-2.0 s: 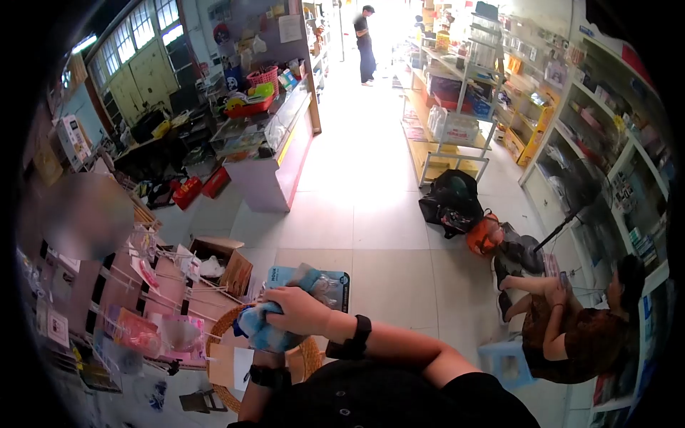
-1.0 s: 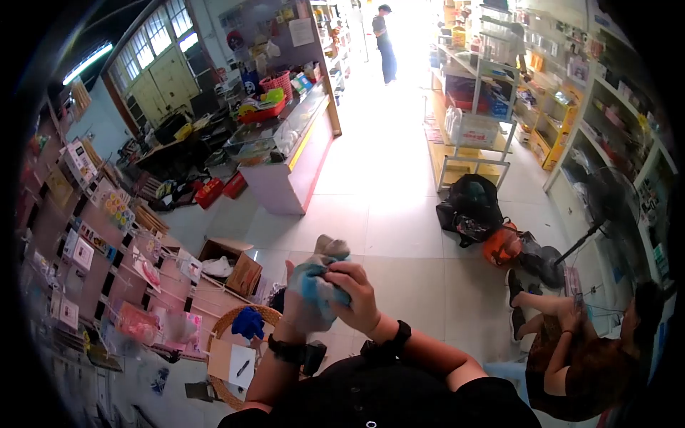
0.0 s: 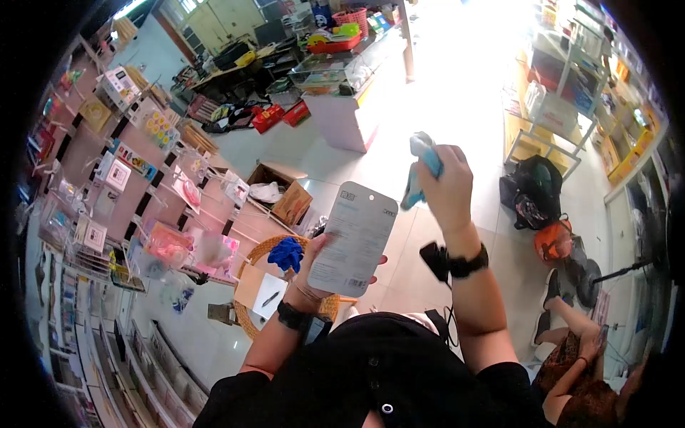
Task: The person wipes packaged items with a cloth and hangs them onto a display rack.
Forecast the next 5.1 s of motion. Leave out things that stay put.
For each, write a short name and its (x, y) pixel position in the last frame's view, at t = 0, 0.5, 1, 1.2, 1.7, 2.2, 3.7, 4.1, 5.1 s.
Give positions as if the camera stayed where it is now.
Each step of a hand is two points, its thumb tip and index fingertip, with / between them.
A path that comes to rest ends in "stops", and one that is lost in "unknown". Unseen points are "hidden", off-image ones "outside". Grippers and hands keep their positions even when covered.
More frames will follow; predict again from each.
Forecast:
blue and grey cloth: (422, 168) (328, 202) (338, 249) (342, 236) (330, 228) (416, 252) (425, 282) (434, 287) (433, 277)
blue pack of clear hooks: (353, 240) (345, 263) (339, 260) (336, 258) (358, 195) (240, 271) (237, 273) (222, 245) (218, 233)
left hand: (321, 231)/(368, 225) (316, 252)/(355, 247) (312, 239)/(352, 229) (315, 230)/(353, 221) (315, 215)/(360, 210) (215, 277)/(244, 253) (250, 269)/(219, 277) (240, 243)/(209, 249) (234, 230)/(207, 236)
right hand: (414, 172)/(418, 160) (335, 198)/(343, 192) (369, 187)/(367, 165) (337, 234)/(343, 190) (328, 249)/(327, 234) (413, 228)/(421, 230) (422, 264)/(431, 263) (432, 265)/(442, 266) (431, 256)/(442, 258)

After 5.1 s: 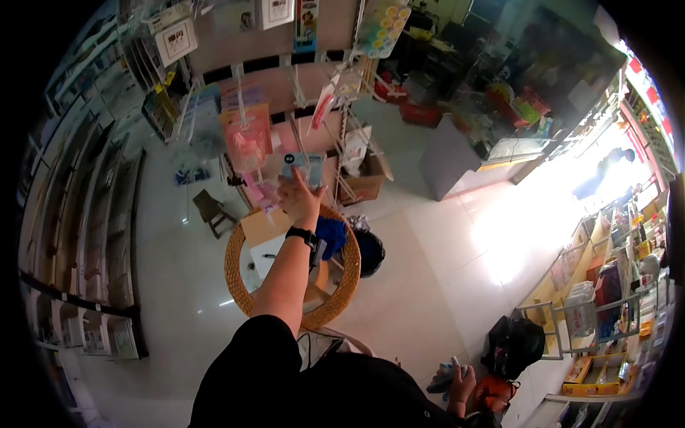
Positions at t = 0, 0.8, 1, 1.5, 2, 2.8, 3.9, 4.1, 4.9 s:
blue and grey cloth: (444, 379) (438, 379) (435, 385) (437, 377) (505, 313) (500, 360) (425, 379) (487, 362) (412, 358)
pink correction tape pack: (323, 104) (328, 91) (326, 104) (354, 134) (423, 347) (444, 335) (438, 292) (457, 279) (406, 278)
left hand: (323, 187)/(293, 166) (327, 97)/(316, 93) (322, 98)/(315, 100) (346, 130)/(337, 132) (448, 313)/(451, 308) (458, 305)/(468, 299) (442, 265)/(459, 260) (452, 287)/(470, 281) (384, 246)/(429, 246)
right hand: (458, 365)/(460, 371) (454, 371)/(454, 376) (451, 375)/(450, 380) (454, 367)/(455, 371) (479, 347)/(496, 336) (514, 347)/(521, 334) (424, 373)/(432, 362) (486, 357)/(503, 346) (413, 359)/(416, 339)

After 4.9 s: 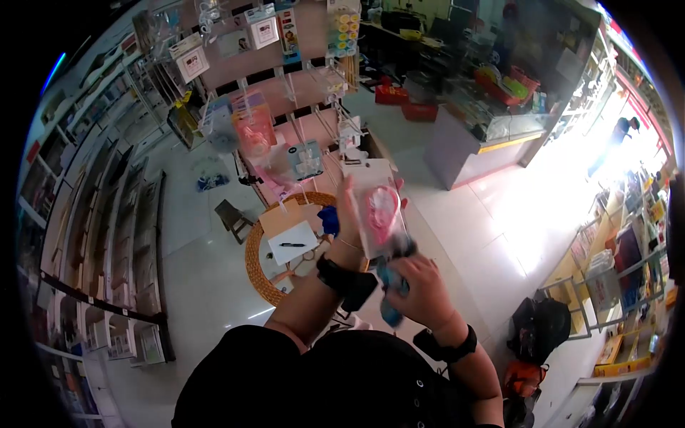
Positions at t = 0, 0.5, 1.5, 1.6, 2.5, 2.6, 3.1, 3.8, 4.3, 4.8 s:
blue and grey cloth: (394, 284) (396, 238) (455, 227) (455, 226) (444, 223) (438, 220) (427, 215) (438, 213) stops
pink correction tape pack: (377, 208) (374, 189) (333, 115) (331, 114) (311, 93) (310, 94) (335, 108) (337, 122) (303, 125) (297, 118)
left hand: (349, 174)/(391, 176) (357, 172)/(371, 172) (316, 103)/(314, 112) (315, 101)/(312, 109) (299, 80)/(295, 83) (298, 81)/(294, 83) (311, 103)/(313, 107) (312, 117)/(313, 117) (279, 125)/(280, 127) (277, 113)/(273, 116)
right hand: (395, 286)/(394, 262) (395, 209)/(384, 189) (470, 221)/(460, 209) (470, 220)/(460, 209) (458, 219)/(450, 208) (454, 217)/(444, 205) (441, 209)/(430, 198) (450, 208)/(440, 198) stops

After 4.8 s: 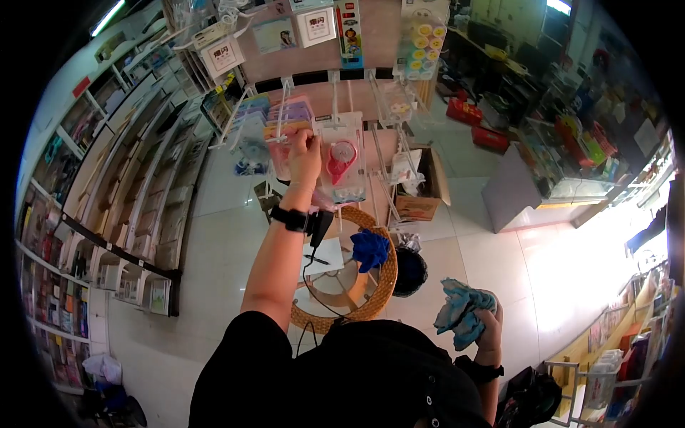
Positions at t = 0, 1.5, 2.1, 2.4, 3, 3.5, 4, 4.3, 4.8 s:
blue and grey cloth: (464, 312) (454, 320) (445, 313) (453, 316) (453, 314) (455, 315) (460, 317) (459, 317) (466, 320)
blue pack of clear hooks: (348, 193) hidden (348, 186) (352, 194) (361, 235) (382, 163) (383, 146) (379, 135) (376, 127)
pink correction tape pack: (339, 151) (338, 108) stops
left hand: (318, 135)/(314, 137) (345, 131)/(324, 133) (334, 186)/(328, 173) (337, 184)/(335, 186) (340, 216)/(342, 219) (358, 137)/(355, 143) (363, 121)/(358, 124) (357, 108)/(353, 109) (372, 137)/(351, 123)
right hand: (480, 311)/(475, 293) (469, 320)/(465, 302) (462, 312)/(455, 293) (467, 315)/(461, 297) (468, 313)/(463, 295) (469, 314)/(464, 295) (475, 316)/(470, 298) (474, 317)/(471, 298) (479, 319)/(478, 301)

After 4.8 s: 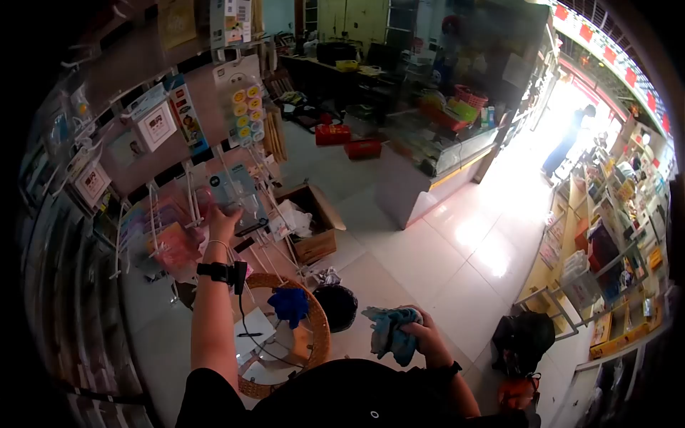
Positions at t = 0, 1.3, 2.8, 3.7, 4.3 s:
blue and grey cloth: (393, 332) (363, 327) (389, 320) (270, 311) (317, 321)
blue pack of clear hooks: (238, 200) (233, 183) stops
small clear pink packet: hidden (221, 278) (223, 295) (240, 301) (262, 309)
left hand: (240, 209)/(219, 202) (296, 312)/(294, 291) (243, 298)/(237, 297) (259, 310)/(243, 294) (229, 271)/(244, 285)
right hand: (404, 325)/(395, 311) (370, 319)/(361, 307) (402, 312)/(398, 305) (279, 344)/(255, 308) (312, 330)/(316, 300)

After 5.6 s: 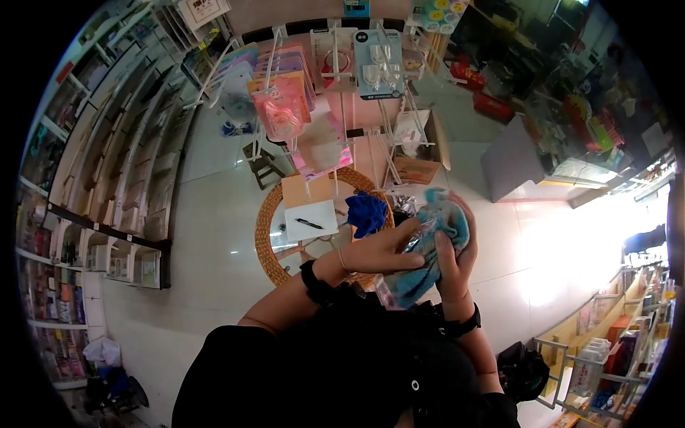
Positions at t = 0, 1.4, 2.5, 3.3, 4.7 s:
blue and grey cloth: (430, 244) (411, 256) (403, 218) (487, 209) (472, 261)
small clear pink packet: (405, 262) hidden (376, 177) (426, 209) (427, 177)
left hand: (423, 261)/(426, 231) (398, 265)/(398, 251) (377, 198)/(411, 188) (414, 150)/(448, 151) (435, 225)/(455, 196)
right hand: (443, 232)/(454, 204) (413, 245)/(429, 223) (393, 235)/(416, 187) (485, 242)/(510, 202) (481, 267)/(495, 212)

